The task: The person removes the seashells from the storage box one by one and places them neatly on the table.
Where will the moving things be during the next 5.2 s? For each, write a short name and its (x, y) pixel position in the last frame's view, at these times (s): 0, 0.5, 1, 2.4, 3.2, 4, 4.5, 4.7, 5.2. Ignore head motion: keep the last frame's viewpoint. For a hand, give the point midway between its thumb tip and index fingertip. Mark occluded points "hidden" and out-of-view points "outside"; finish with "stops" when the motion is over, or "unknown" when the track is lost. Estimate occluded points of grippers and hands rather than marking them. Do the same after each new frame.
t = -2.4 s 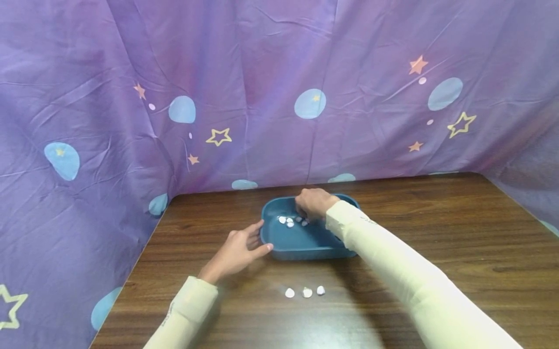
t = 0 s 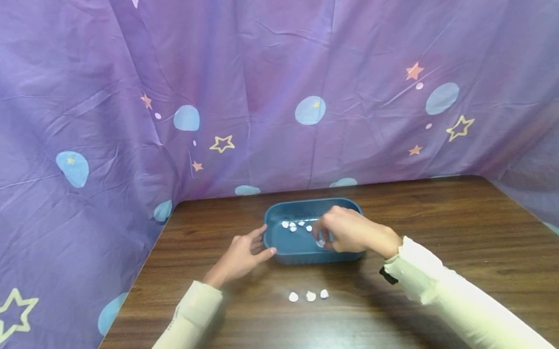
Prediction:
white seashell with bluish markings: (321, 242) (334, 262) (341, 280) (340, 292) stops
right hand: (329, 242) (342, 262) (350, 280) (348, 288) (336, 274) (321, 242) (317, 222) stops

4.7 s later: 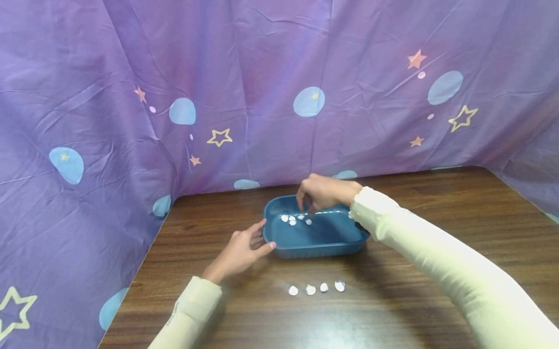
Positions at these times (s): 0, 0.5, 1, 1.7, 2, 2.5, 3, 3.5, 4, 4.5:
right hand: (315, 212) (314, 216) (315, 219) (318, 220) (318, 220) (317, 221) (317, 219) (316, 216) (316, 218) (318, 227)

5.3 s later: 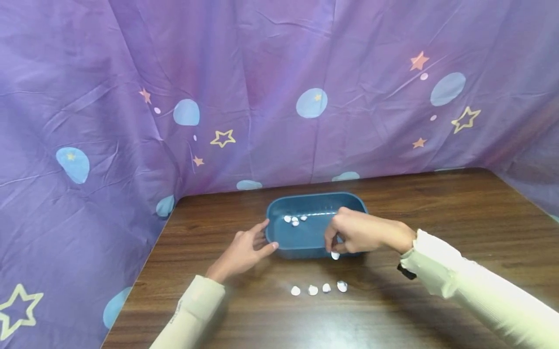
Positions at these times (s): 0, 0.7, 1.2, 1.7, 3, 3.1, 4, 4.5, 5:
small white seashell: (335, 255) (356, 277) (358, 287) stops
right hand: (338, 249) (359, 271) (362, 279) (361, 279) (327, 231) (325, 225) (311, 216) stops

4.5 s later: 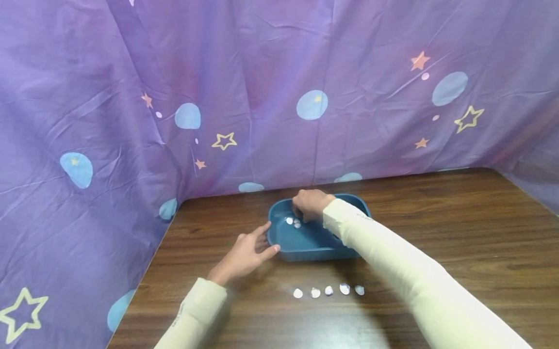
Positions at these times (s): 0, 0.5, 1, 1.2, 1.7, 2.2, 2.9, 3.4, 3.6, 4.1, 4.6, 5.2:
small white seashell: (306, 222) (307, 224) (308, 225) (308, 226) (304, 231) (300, 271) (302, 312) stops
right hand: (312, 219) (314, 219) (315, 223) (315, 223) (308, 231) (307, 269) (308, 306) (309, 305) (308, 301) (303, 278) (296, 251) (299, 227)

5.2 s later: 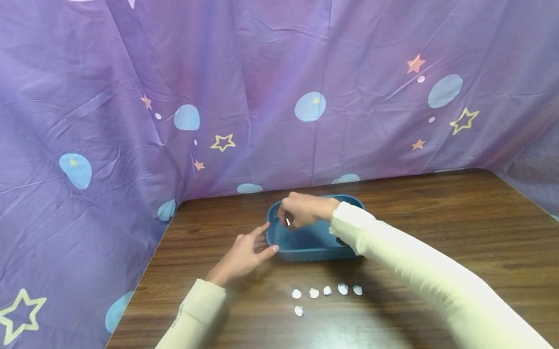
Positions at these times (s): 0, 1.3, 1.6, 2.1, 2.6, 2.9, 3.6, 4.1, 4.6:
small white seashell: hidden (300, 229) (301, 229) (303, 227) (311, 237) (317, 240) (316, 296) (317, 309) (316, 309)
right hand: (297, 227) (307, 227) (308, 226) (311, 224) (318, 233) (324, 238) (322, 286) (325, 297) (322, 287)

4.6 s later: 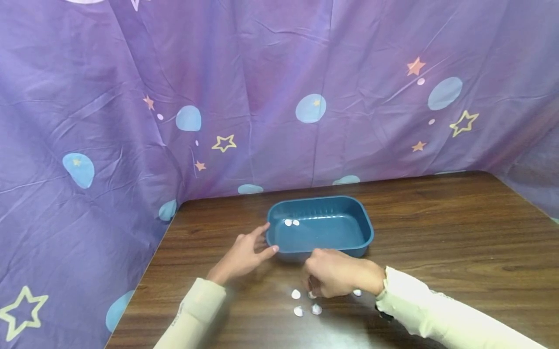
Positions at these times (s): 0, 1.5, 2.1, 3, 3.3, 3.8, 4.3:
right hand: (322, 287) (297, 220) (305, 218) (306, 225) stops

